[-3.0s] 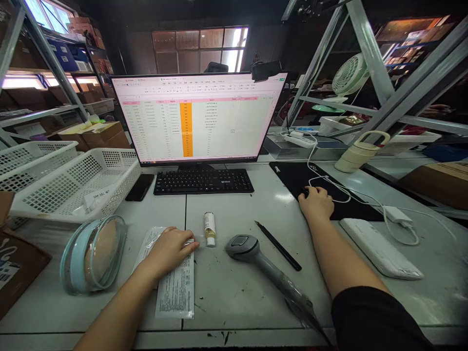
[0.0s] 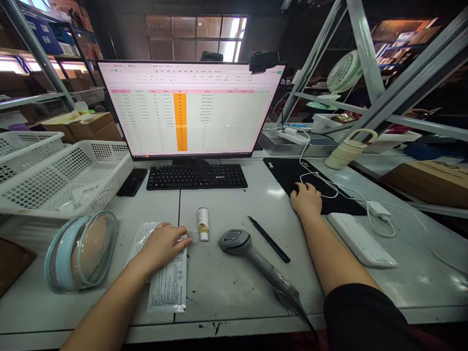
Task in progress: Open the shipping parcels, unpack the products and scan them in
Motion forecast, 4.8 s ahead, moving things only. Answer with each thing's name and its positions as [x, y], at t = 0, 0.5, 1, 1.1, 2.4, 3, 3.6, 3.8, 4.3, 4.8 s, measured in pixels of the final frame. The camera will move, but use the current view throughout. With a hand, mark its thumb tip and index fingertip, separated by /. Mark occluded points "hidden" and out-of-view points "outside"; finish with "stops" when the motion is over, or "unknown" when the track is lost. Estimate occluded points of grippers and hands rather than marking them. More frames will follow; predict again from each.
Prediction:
flat silver-white sachets: [162, 273] [162, 273] [162, 273] [162, 273] [162, 273] [162, 273] [158, 273] [158, 274] [146, 267] [146, 267]
left hand: [190, 236]/[187, 242] [191, 238]/[186, 243] [191, 237]/[186, 243] [191, 237]/[186, 243] [190, 238]/[185, 243] [191, 238]/[186, 243] [190, 245]/[183, 242] [190, 244]/[183, 242] [193, 246]/[186, 241] [193, 248]/[186, 241]

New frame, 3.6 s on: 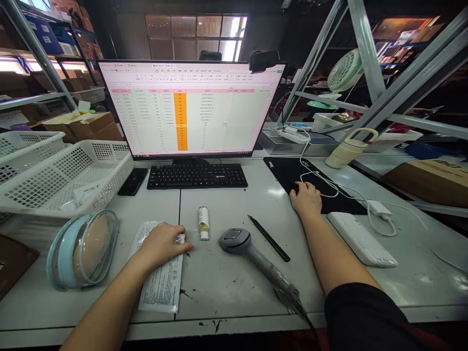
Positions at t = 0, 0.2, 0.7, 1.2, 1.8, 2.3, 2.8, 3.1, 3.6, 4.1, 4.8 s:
small white-capped bottle: [204, 222] [204, 222] [204, 222] [204, 222] [204, 222] [204, 222] [204, 222] [195, 208] [185, 207] [182, 209] [192, 217]
gray barcode scanner: [256, 255] [256, 255] [256, 255] [256, 255] [256, 255] [256, 255] [249, 254] [250, 253] [238, 252] [249, 248] [250, 249]
black computer mouse: [299, 186] [298, 187] [297, 187] [296, 187] [296, 188] [295, 198] [295, 198] [295, 198] [295, 198] [295, 198] [294, 187]
flat silver-white sachets: [159, 271] [159, 272] [150, 260] stops
left hand: [191, 244]/[184, 241] [191, 243]/[184, 241] [193, 245]/[186, 240] [193, 246]/[187, 240] [193, 247]/[187, 241] [184, 238]/[183, 237] [195, 228]/[209, 227] [199, 210]/[194, 203] [183, 203]/[186, 196] [185, 206]/[186, 197] [199, 222]/[199, 211]
right hand: [292, 190]/[296, 184] [292, 189]/[295, 183] [290, 188]/[294, 183] [290, 188]/[294, 184] [291, 188]/[294, 184] [279, 189]/[284, 178] [236, 254]/[233, 238] [237, 255]/[233, 232] [226, 257]/[223, 230] [237, 251]/[233, 223] [287, 186]/[290, 182]

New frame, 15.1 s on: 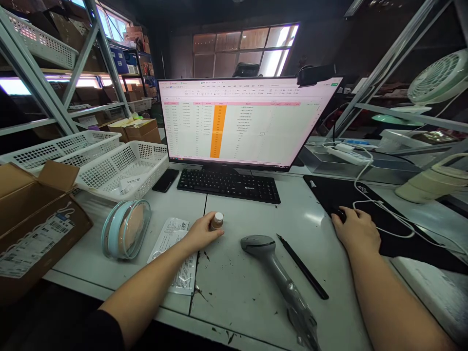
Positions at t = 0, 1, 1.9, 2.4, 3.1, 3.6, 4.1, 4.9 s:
small white-capped bottle: [216, 221] [217, 221] [216, 221] [216, 220] [215, 221] [209, 210] [151, 172] [129, 181]
left hand: [222, 232]/[223, 218] [222, 232]/[223, 216] [224, 230]/[222, 214] [222, 224]/[220, 213] [222, 222]/[219, 214] [219, 218]/[213, 214] [153, 185]/[149, 173] [137, 180]/[134, 179]

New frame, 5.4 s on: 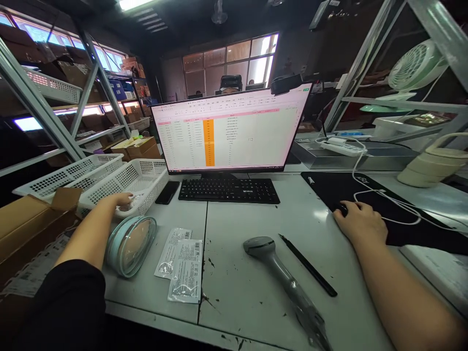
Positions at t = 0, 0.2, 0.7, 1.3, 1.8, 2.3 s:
black computer mouse: [344, 209] [345, 208] [348, 211] [335, 226] [335, 226] hidden
flat silver-white sachets: [181, 264] [181, 264] [181, 262] [186, 251] [170, 258] [121, 184]
left hand: [143, 192]/[138, 191] [139, 185]/[139, 178] [181, 274]/[164, 241] [184, 261]/[182, 239] [149, 277]/[145, 256] [127, 257]/[104, 239]
right hand: [337, 207]/[343, 203] [337, 206]/[342, 203] [334, 206]/[348, 200] [196, 256]/[201, 228] [163, 256]/[168, 251] [127, 176]/[130, 168]

